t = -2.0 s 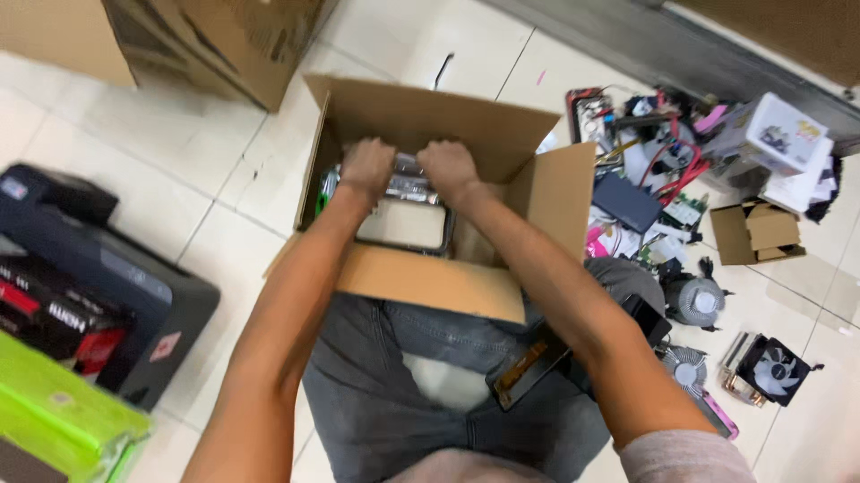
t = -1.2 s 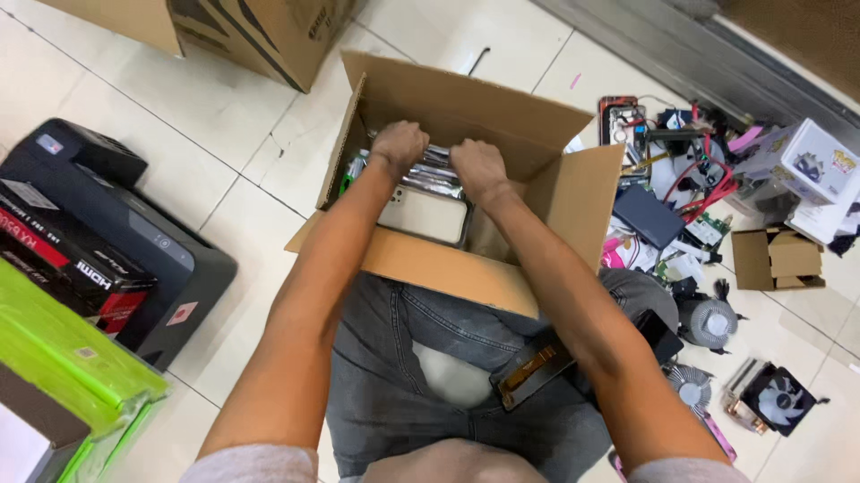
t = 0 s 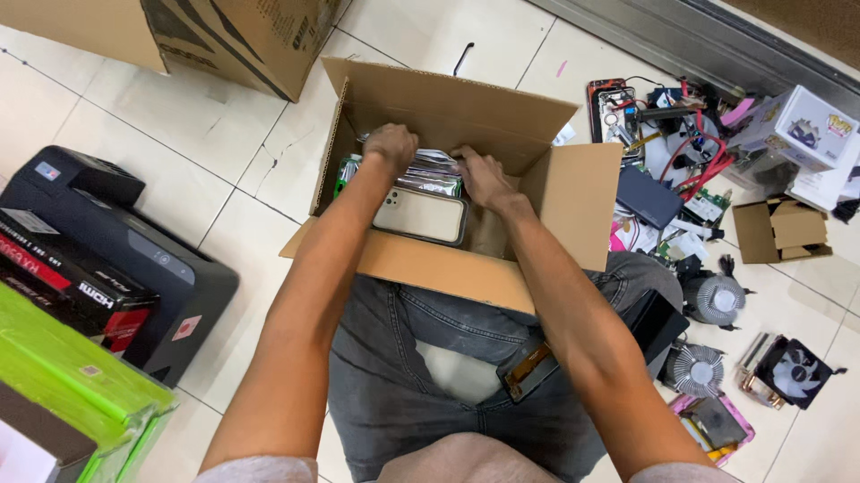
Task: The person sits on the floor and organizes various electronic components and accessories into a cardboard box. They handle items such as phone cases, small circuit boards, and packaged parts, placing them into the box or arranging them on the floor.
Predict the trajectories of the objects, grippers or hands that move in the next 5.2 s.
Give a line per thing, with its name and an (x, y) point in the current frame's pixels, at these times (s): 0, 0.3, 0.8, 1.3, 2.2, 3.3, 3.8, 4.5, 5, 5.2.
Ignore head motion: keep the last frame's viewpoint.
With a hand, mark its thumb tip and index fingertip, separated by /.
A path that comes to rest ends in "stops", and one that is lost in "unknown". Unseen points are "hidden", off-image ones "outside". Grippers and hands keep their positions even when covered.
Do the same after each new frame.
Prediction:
bunch of flat silvery plastic packets: (431, 166) (433, 163) (430, 162) (427, 164) (436, 160) (428, 164) (413, 164) (427, 162) (410, 162) (407, 168)
left hand: (409, 150)/(408, 158) (426, 141)/(427, 154) (422, 137)/(422, 150) (418, 154)/(413, 163) (416, 151)/(415, 154) (410, 159)/(407, 157) (400, 145)/(406, 151) (405, 145)/(410, 152) (387, 149)/(398, 150) (393, 142)/(403, 146)
right hand: (451, 168)/(452, 157) (458, 167)/(456, 172) (466, 169)/(465, 173) (448, 172)/(450, 169) (429, 179)/(437, 167) (453, 163)/(456, 169) (432, 152)/(431, 155) (449, 162)/(444, 167) (432, 149)/(429, 160) (429, 147)/(427, 156)

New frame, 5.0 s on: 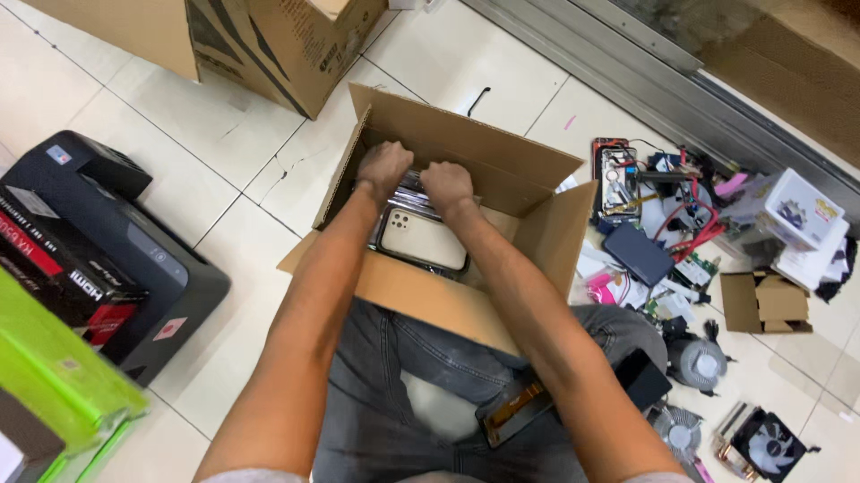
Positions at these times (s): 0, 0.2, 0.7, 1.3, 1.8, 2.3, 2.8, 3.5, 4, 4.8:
bunch of flat silvery plastic packets: (413, 192) (409, 197) (433, 192) (427, 190) (429, 191) (426, 186) (423, 184) (427, 186) (429, 185) (420, 187)
left hand: (393, 177)/(403, 179) (399, 171)/(408, 175) (401, 188)/(404, 190) (415, 168)/(420, 177) (426, 193)/(421, 195) (418, 208)/(419, 197) (426, 207)/(415, 195) (427, 209)/(417, 200) (412, 180)/(414, 188) (418, 199)/(417, 188)
right hand: (436, 183)/(431, 193) (432, 180)/(429, 187) (472, 207)/(467, 210) (453, 186)/(447, 193) (451, 199)/(449, 208) (456, 202)/(459, 205) (448, 198)/(445, 204) (455, 205)/(456, 208) (460, 200)/(451, 199) (442, 191)/(438, 193)

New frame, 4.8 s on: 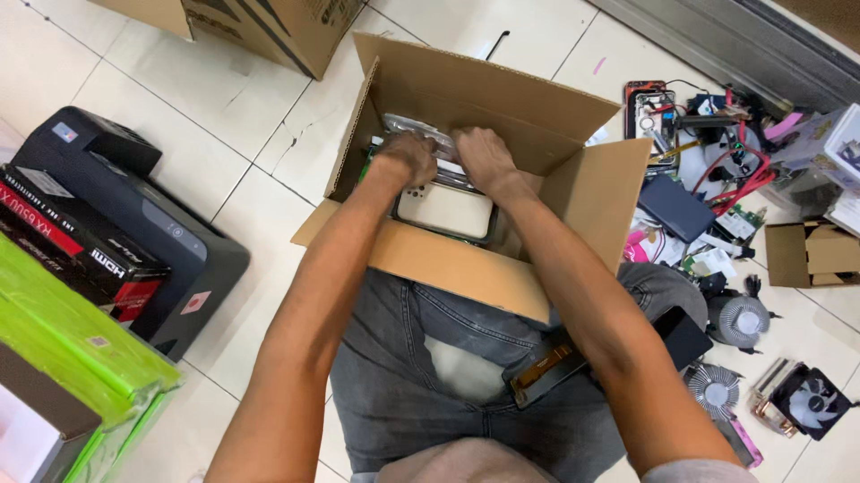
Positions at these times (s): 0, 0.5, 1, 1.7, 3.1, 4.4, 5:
small open cardboard box: (470, 177) (470, 177) (470, 177) (470, 177) (470, 177) (518, 121) (499, 134)
bunch of flat silvery plastic packets: (443, 150) (447, 150) (444, 150) (448, 153) (439, 146) (525, 115) (525, 115)
left hand: (442, 163)/(439, 152) (447, 165)/(439, 150) (444, 169)/(437, 153) (449, 181)/(440, 161) (397, 130)/(403, 131) (387, 47)/(423, 50) (413, 64)/(435, 44)
right hand: (467, 154)/(462, 156) (467, 162)/(463, 150) (467, 156)/(464, 163) (483, 163)/(482, 168) (478, 161)/(477, 168) (635, 179)/(611, 164) (537, 94)/(534, 86)

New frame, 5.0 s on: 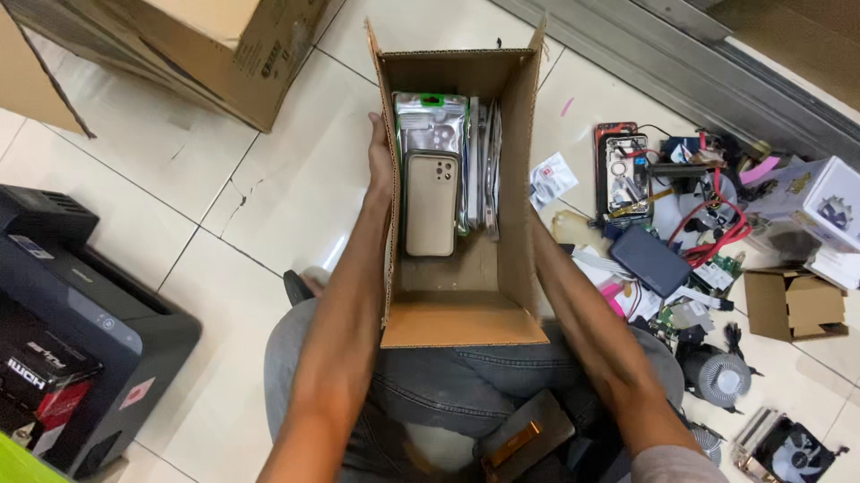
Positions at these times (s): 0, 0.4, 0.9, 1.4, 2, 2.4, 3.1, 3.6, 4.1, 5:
small open cardboard box: (460, 188) (471, 204) stops
bunch of flat silvery plastic packets: (484, 166) (484, 166) (489, 149) (493, 155) (494, 161) (491, 161) (506, 171) (505, 171) (507, 171) (496, 150)
beige phone case with dark rim: (431, 204) (431, 204) (421, 190) (425, 152) (426, 142) (423, 144) (427, 142) (428, 152) (430, 150) (433, 126)
stack of green-edged foil packages: (431, 141) (431, 141) (431, 141) (436, 146) (434, 155) (429, 176) (426, 162) (431, 157) (434, 162) (436, 145)
left hand: (358, 122)/(383, 96) (365, 123)/(343, 87) (451, 221)/(443, 172) (443, 181)/(456, 113) (437, 224)/(464, 147) (420, 281)/(414, 285) (419, 226)/(412, 229) (434, 200)/(419, 220) (402, 184)/(423, 214) (431, 159)/(428, 205)
right hand: (498, 144)/(495, 133) (630, 136)/(638, 102) (448, 200)/(460, 180) (478, 230)/(474, 162) (486, 234)/(494, 189) (477, 228)/(497, 174) (436, 150)/(493, 112) (425, 161)/(486, 120) (423, 149)/(490, 121) (415, 105)/(476, 93)

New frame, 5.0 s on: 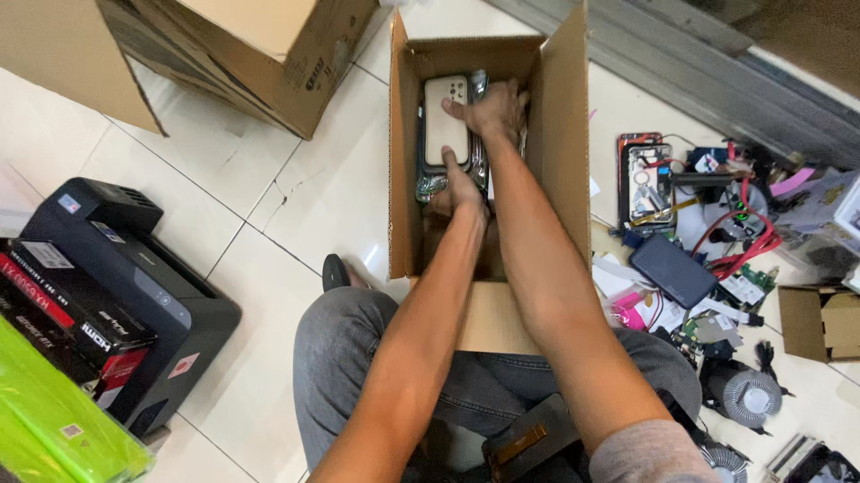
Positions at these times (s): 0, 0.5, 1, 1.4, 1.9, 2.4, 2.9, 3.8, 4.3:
small open cardboard box: (484, 174) (484, 174) (461, 177) (442, 183) (427, 160) (427, 160) (427, 160) (427, 160) (457, 181)
bunch of flat silvery plastic packets: (505, 145) (518, 139) (486, 201) stops
beige phone case with dark rim: (446, 121) (445, 144) (427, 234) stops
stack of green-edged foil packages: (451, 141) (455, 148) (424, 210) stops
small silver pouch with red label: (584, 195) (584, 195) (584, 195) (584, 195) (561, 172) (602, 174) (620, 363) (562, 333) (622, 307)
left hand: (445, 152)/(444, 196) (483, 174)/(482, 175) (392, 201)/(382, 183) (404, 272)/(374, 275) (564, 283)/(565, 279) (574, 286)/(581, 273) (583, 347)/(595, 323) (492, 309)/(495, 281) (476, 273)/(485, 272)
right hand: (433, 103)/(491, 94) (442, 116)/(497, 98) (526, 311)/(533, 273) (632, 177)/(664, 130) (555, 196)/(575, 153) (594, 189)/(596, 172) (605, 370)/(616, 362) (567, 335)/(567, 348) (605, 310)/(622, 317)

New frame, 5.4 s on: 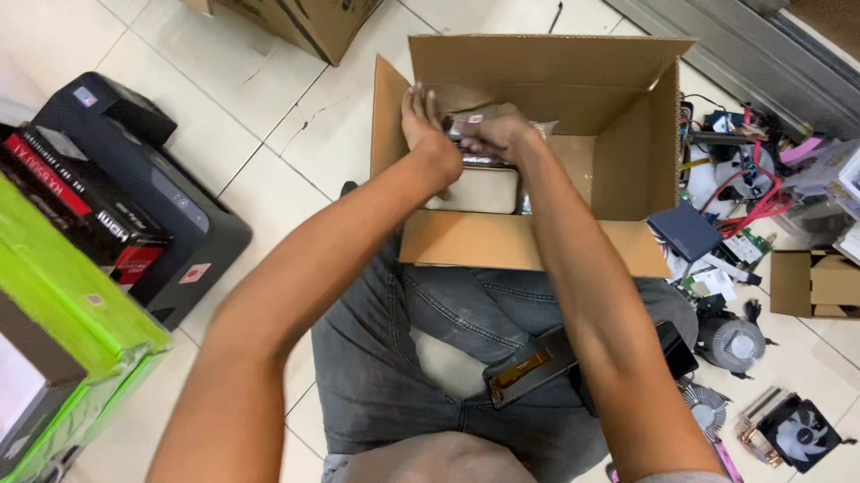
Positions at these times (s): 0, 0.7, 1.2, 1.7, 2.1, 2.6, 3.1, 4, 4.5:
small silver pouch with red label: (481, 125) (608, 181) (769, 254) (655, 217) (658, 227) (671, 244) (712, 262) (679, 253) (648, 222)
white packet with watch screen protector: (626, 228) (626, 228) (626, 228) (626, 228) (671, 241) (753, 264) outside (746, 263) (740, 263)
left hand: (460, 225)/(441, 108) (469, 166)/(459, 133) (717, 260)/(719, 254) (619, 227)/(645, 228) (621, 254)/(654, 224) (638, 265)/(669, 240) (704, 262)/(713, 239) (671, 270)/(662, 240) (626, 235)/(630, 209)
right hand: (450, 128)/(449, 124) (602, 204)/(615, 181) (814, 342)/(821, 328) (668, 264)/(679, 274) (638, 255)/(693, 264) (668, 274)/(738, 256) (854, 303)/outside (765, 268)/(704, 256) (781, 262)/(725, 244)

